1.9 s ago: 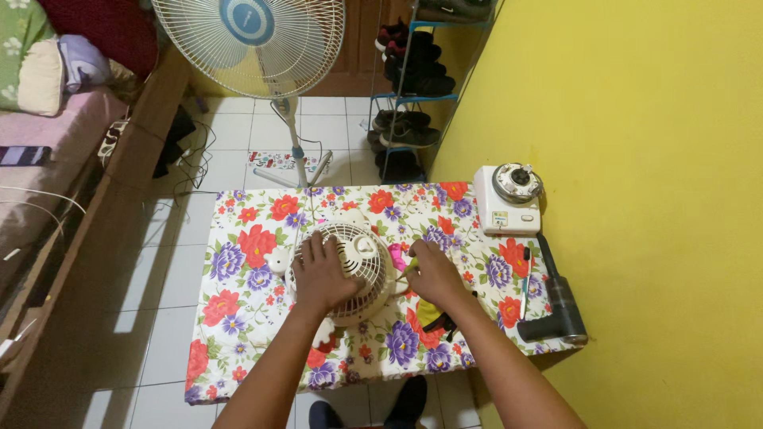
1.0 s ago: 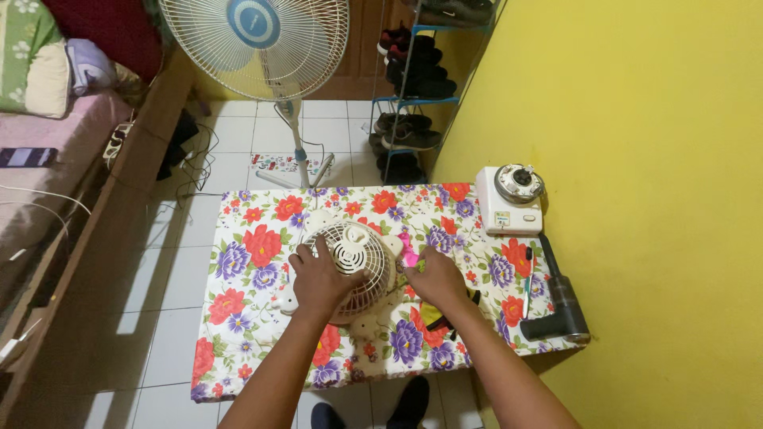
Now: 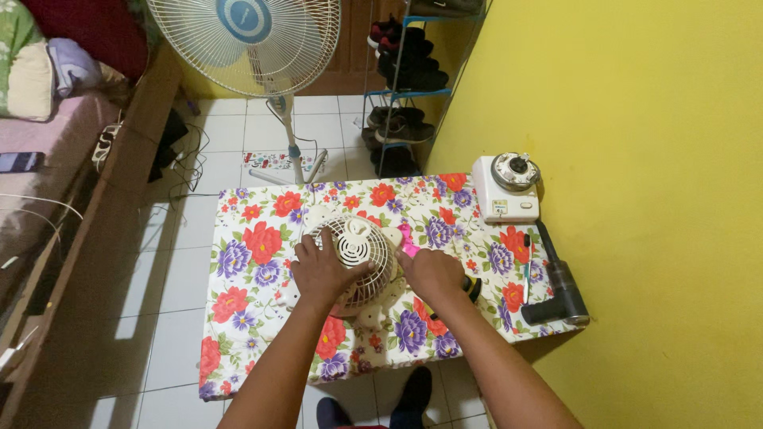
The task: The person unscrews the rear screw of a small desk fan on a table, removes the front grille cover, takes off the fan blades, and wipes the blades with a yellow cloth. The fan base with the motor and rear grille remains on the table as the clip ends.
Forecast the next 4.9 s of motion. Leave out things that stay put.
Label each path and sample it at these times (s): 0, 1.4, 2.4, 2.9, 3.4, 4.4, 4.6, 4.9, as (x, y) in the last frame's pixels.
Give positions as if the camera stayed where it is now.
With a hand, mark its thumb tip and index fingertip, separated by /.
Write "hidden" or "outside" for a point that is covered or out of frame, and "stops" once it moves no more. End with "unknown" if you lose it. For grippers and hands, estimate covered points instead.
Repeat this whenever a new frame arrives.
right hand: (399, 255)/(422, 274) (398, 255)/(427, 248) (403, 269)/(402, 244) (397, 263)/(410, 246) (396, 266)/(411, 252) (398, 257)/(416, 247) (401, 256)/(417, 251) (400, 254)/(425, 250)

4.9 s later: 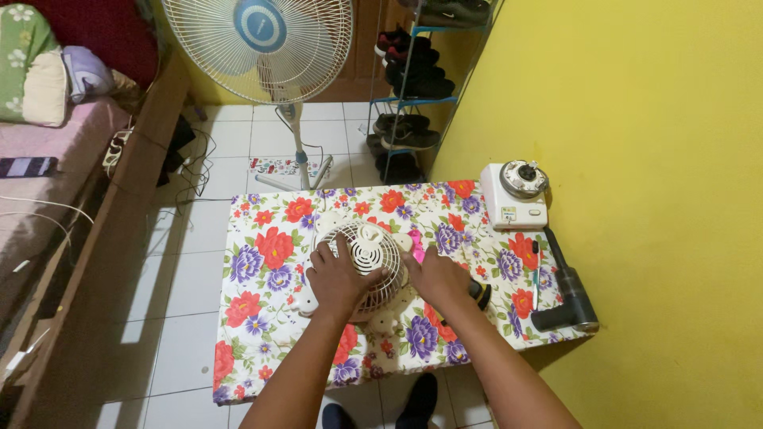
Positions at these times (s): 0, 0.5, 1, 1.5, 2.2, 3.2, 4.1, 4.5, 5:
white desk fan body with rear grille and blades: (360, 267) (360, 266) (360, 266) (358, 267) (354, 263) (348, 270) stops
green-handled screwdriver: hidden hidden (413, 273) (414, 274) (415, 275) (462, 229) (501, 245) (473, 258) (467, 255)
left hand: (388, 274)/(338, 235) (388, 275)/(337, 236) (387, 274)/(338, 235) (386, 275)/(337, 235) (374, 271)/(329, 242) (411, 263)/(407, 252) (438, 277)/(434, 272) (420, 259)/(414, 252) (390, 241)/(383, 231)
right hand: (410, 261)/(435, 257) (411, 265)/(423, 259) (412, 274)/(422, 251) (411, 263)/(430, 264) (415, 273)/(407, 255) (459, 224)/(454, 216) (499, 258)/(499, 253) (466, 274)/(470, 268) (456, 270)/(463, 255)

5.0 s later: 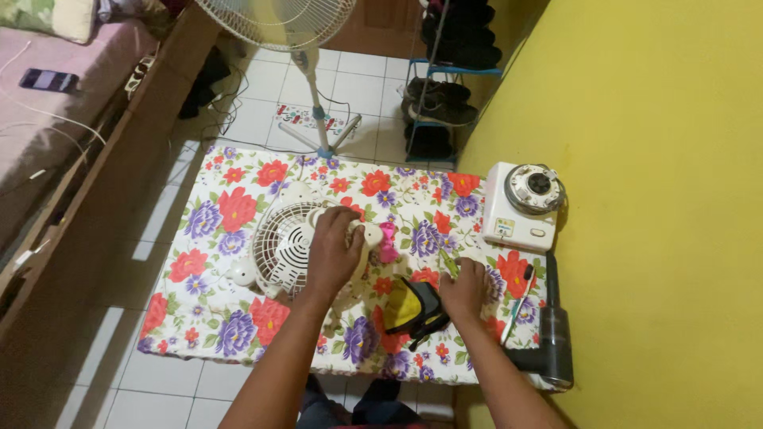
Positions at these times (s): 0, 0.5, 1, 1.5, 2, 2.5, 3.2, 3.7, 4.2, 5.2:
white desk fan body with rear grille and blades: (304, 248) (317, 253) (323, 257) (320, 231) (290, 217) (269, 215) (272, 217) (286, 225) (297, 229) (288, 227)
white and pink front grille cover: hidden hidden hidden hidden (294, 205) (254, 205) (260, 208) (283, 225) (294, 227) (322, 214)
left hand: (360, 230)/(355, 217) (277, 236)/(258, 228) (288, 233)/(276, 239) (262, 213)/(282, 218) (271, 191)/(247, 184) (258, 191)/(269, 197) (273, 194)/(274, 202) (282, 201)/(282, 207) (304, 216)/(299, 215) (284, 206)/(282, 210)
right hand: (444, 272)/(457, 258) (370, 253)/(367, 264) (380, 236)/(380, 237) (391, 197)/(385, 206) (321, 209)/(332, 205) (284, 255)/(301, 235) (291, 257)/(299, 219) (307, 209)/(311, 202) (296, 196)/(310, 198) (331, 176)/(349, 192)

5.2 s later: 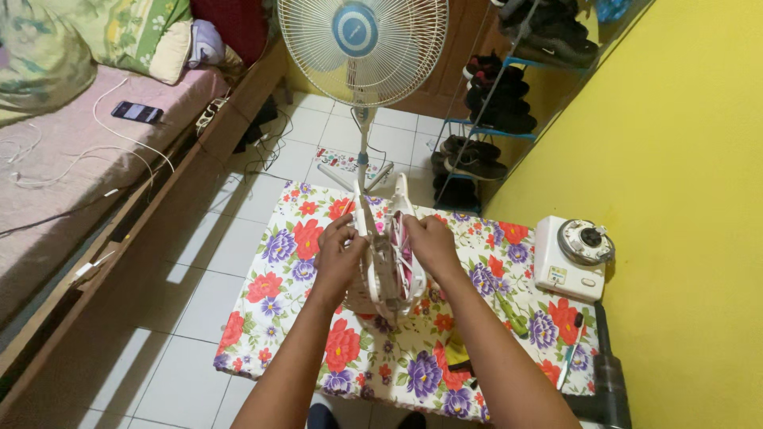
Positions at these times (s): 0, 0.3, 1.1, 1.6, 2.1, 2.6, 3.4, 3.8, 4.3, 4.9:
white desk fan body with rear grille and blades: (365, 260) (368, 263) (339, 261) (308, 268) (303, 276) (310, 275) (339, 271) (358, 275) (362, 278) (362, 283)
white and pink front grille cover: (407, 250) (404, 253) (430, 248) (436, 241) (430, 257) (427, 263) (438, 263) stops
left hand: (366, 240)/(362, 244) (374, 246)/(370, 250) (315, 244)/(307, 224) (264, 271)/(259, 264) (257, 289)/(245, 277) (248, 273)/(262, 273) (284, 269)/(292, 275) (285, 257)/(288, 252) (300, 251)/(299, 246) (303, 259)/(295, 258)
right hand: (407, 218)/(416, 233) (396, 250)/(410, 237) (464, 234)/(457, 225) (479, 246)/(476, 234) (465, 273)/(464, 257) (460, 284)/(461, 284) (385, 286)/(385, 275) (408, 296)/(403, 286) (411, 305)/(406, 291) (410, 308)/(406, 293)

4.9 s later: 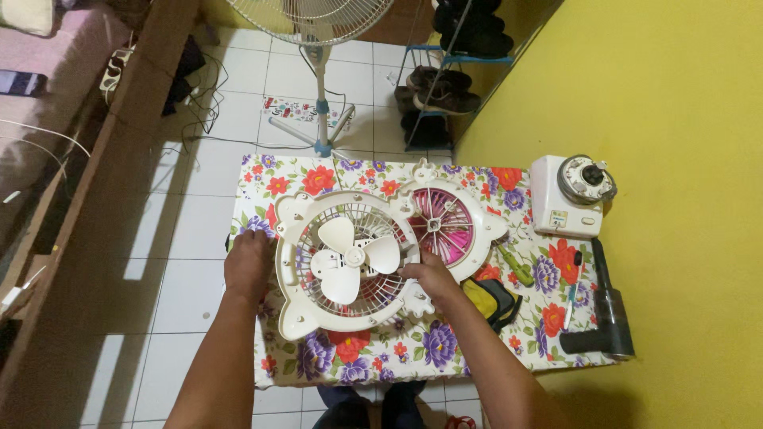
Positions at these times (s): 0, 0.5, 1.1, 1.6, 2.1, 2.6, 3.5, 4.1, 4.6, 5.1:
white desk fan body with rear grille and blades: (351, 259) (334, 272) (341, 275) (338, 278) stops
left hand: (275, 238)/(266, 238) (239, 246)/(239, 248) (296, 243)/(292, 227) (443, 258)/(444, 233) (432, 250)/(431, 229) (386, 242)/(383, 227) (359, 222)/(367, 203) (379, 224)/(382, 208) stops
right hand: (403, 271)/(395, 255) (387, 277)/(379, 257) (399, 257)/(406, 241) (445, 262)/(444, 252) (477, 263)/(479, 258) (473, 252)/(475, 248) (384, 225)/(386, 215) (388, 224)/(387, 218) (386, 225)/(388, 221) (388, 230)/(388, 226)

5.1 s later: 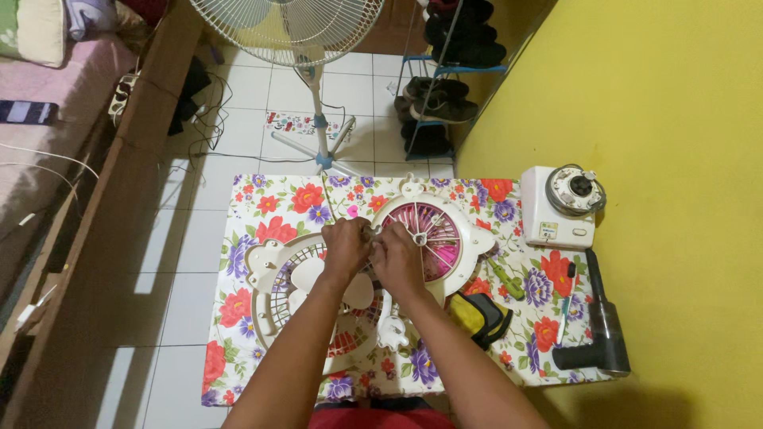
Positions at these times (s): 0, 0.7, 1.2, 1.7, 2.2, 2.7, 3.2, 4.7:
left hand: (372, 236)/(370, 222) (365, 234)/(369, 222) (375, 245)/(368, 224) (372, 242)/(369, 226) (367, 236)/(362, 216) (361, 258)/(354, 228) (368, 305)/(371, 292) (378, 327)/(382, 325)
right hand: (378, 245)/(379, 241) (375, 240)/(375, 231) (383, 234)/(377, 231) (385, 238)/(377, 233) (475, 246)/(479, 244) (486, 266)/(481, 262) (408, 295)/(409, 289) (398, 312)/(400, 311)

